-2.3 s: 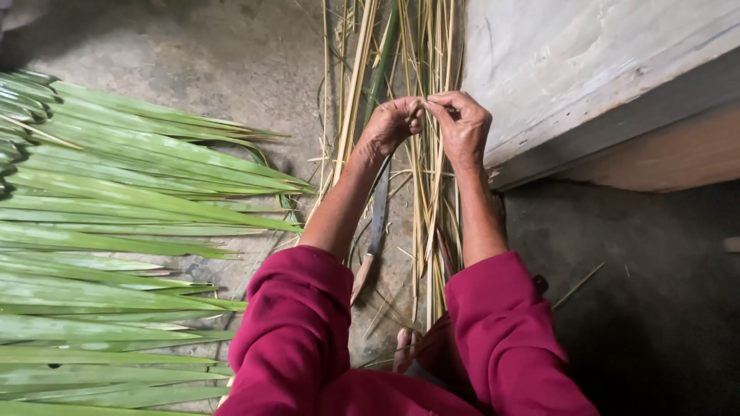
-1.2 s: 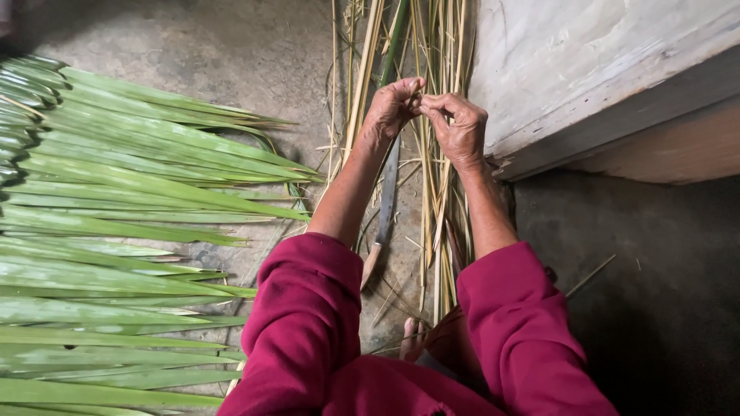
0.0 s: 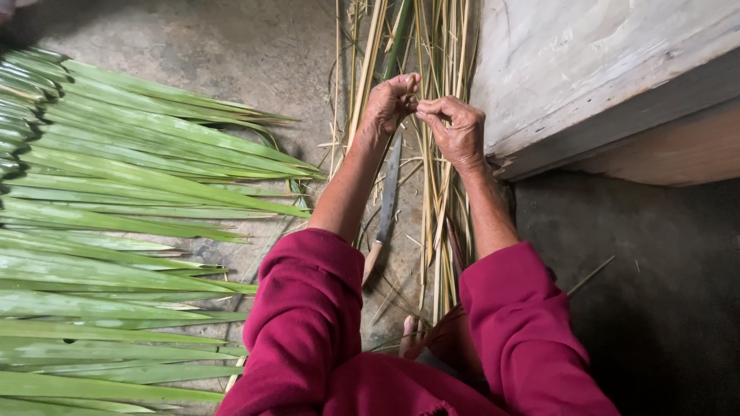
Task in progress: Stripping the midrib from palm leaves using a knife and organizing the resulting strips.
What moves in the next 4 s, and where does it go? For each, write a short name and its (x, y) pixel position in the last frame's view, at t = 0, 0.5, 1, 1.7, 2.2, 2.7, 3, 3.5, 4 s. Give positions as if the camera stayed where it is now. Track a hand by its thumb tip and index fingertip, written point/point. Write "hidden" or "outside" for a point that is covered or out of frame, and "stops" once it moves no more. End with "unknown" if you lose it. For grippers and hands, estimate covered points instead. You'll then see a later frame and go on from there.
right hand: (420, 115)/(423, 108) (418, 117)/(421, 113) (422, 113)/(426, 111) (426, 108)/(437, 107) (423, 112)/(434, 118) (420, 117)/(433, 120) (420, 119)/(433, 122) (425, 104)/(425, 96) (418, 115)/(416, 105)

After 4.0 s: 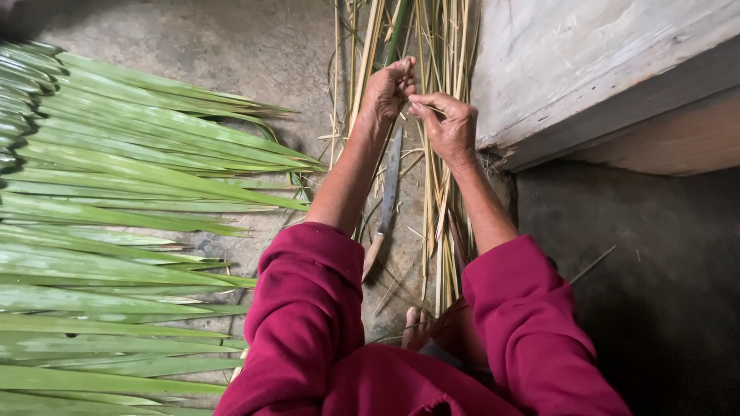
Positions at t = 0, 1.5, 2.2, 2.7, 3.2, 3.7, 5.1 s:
thin green palm midrib strip: (406, 101) (402, 105) (406, 109) (428, 104) (427, 96) (423, 95) (419, 99)
left hand: (405, 65)/(413, 62) (405, 65)/(413, 60) (405, 62)/(412, 59) (431, 84)/(432, 99) (426, 80)/(434, 90) (421, 76)/(423, 88) (418, 70)/(421, 82)
right hand: (415, 106)/(413, 96) (409, 111)/(407, 98) (413, 111)/(411, 103) (441, 94)/(442, 88) (435, 88)/(436, 82) (430, 92)/(431, 86) (426, 96)/(425, 91)

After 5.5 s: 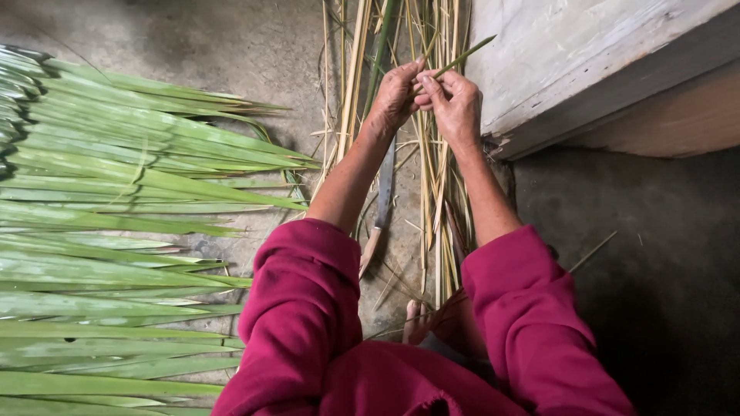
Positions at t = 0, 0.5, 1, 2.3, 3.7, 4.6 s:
thin green palm midrib strip: (416, 89) (413, 93) (414, 90) (414, 89) (410, 93) (401, 107)
left hand: (417, 59)/(423, 74) (411, 59)/(417, 71) (411, 57)/(417, 67) (411, 58)/(414, 78) (405, 66)/(413, 81) (390, 54)/(396, 72)
right hand: (420, 82)/(421, 78) (419, 87)/(419, 85) (417, 88)/(417, 85) (419, 86)/(420, 83) (408, 92)/(405, 96) (400, 113)/(402, 108)

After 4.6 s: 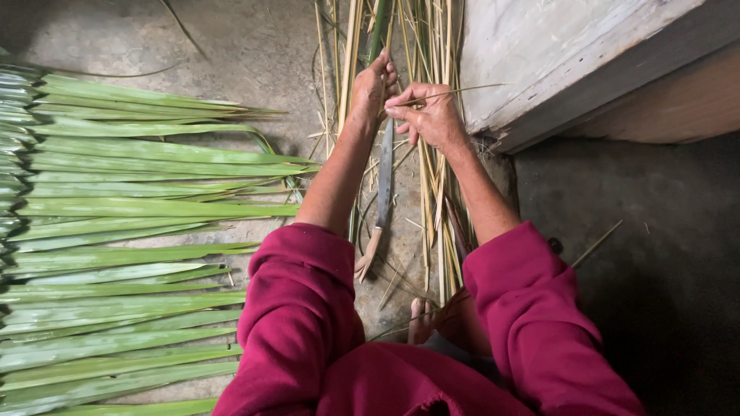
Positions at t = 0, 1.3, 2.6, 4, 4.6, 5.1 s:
thin green palm midrib strip: (393, 105) (408, 85) (404, 95) (398, 95) (414, 84) (412, 87)
left hand: (381, 52)/(388, 70) (409, 62)/(412, 82) (401, 60)/(407, 78) (401, 59)/(406, 72) (414, 57)/(415, 83) (410, 60)/(415, 82)
right hand: (392, 113)/(393, 108) (414, 84)/(418, 83) (406, 88)/(409, 96) (396, 97)/(398, 103) (418, 78)/(417, 82) (417, 78)/(418, 83)

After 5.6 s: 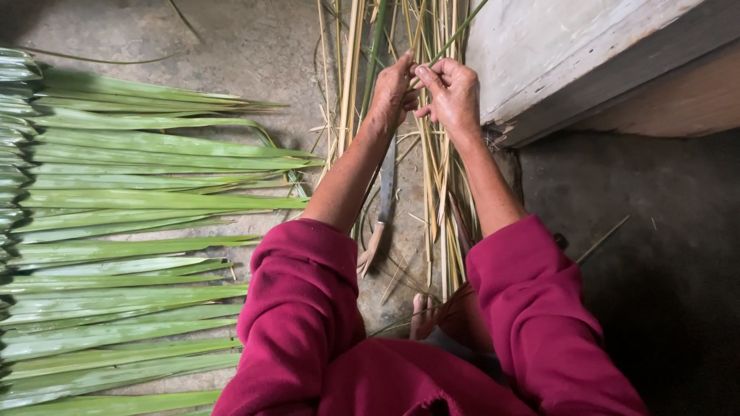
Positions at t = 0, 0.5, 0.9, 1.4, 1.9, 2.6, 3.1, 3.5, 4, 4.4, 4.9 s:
thin green palm midrib strip: (414, 81) (408, 84) (406, 86) (405, 89) (400, 90) (398, 95) (413, 80) (410, 83) (408, 83) (403, 85) (403, 89)
left hand: (407, 52)/(412, 73) (402, 52)/(409, 71) (398, 59)/(409, 73) (394, 57)/(404, 72) (393, 55)/(404, 68) (395, 53)/(403, 70) (406, 43)/(413, 73) (395, 45)/(403, 72) (392, 47)/(400, 73) (387, 49)/(396, 72) (382, 50)/(393, 71)
right hand: (419, 72)/(422, 78) (413, 77)/(414, 84) (410, 80)/(412, 85) (409, 80)/(414, 86) (403, 85)/(404, 92) (398, 91)/(402, 95) (417, 74)/(419, 76) (414, 75)/(419, 79) (415, 76)/(419, 78) (406, 83)/(414, 80) (410, 83)/(417, 84)

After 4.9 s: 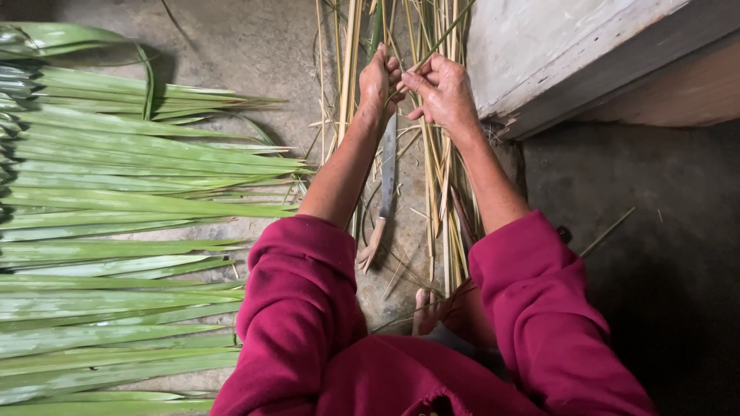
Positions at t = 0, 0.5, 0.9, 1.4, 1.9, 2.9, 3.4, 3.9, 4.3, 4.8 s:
left hand: (379, 46)/(390, 67) (378, 47)/(390, 66) (377, 49)/(391, 67) (382, 38)/(393, 60) (400, 44)/(404, 72) (396, 51)/(403, 74) (392, 53)/(404, 66) (390, 52)/(403, 69) (394, 55)/(407, 74) (385, 49)/(397, 59)
right hand: (406, 78)/(413, 79) (397, 86)/(402, 85) (400, 86)/(408, 87) (388, 94)/(395, 90) (409, 76)/(412, 80) (405, 71)/(400, 79) (400, 74)/(397, 78) (398, 75)/(397, 80) (399, 78)/(397, 81) (391, 84)/(389, 86)

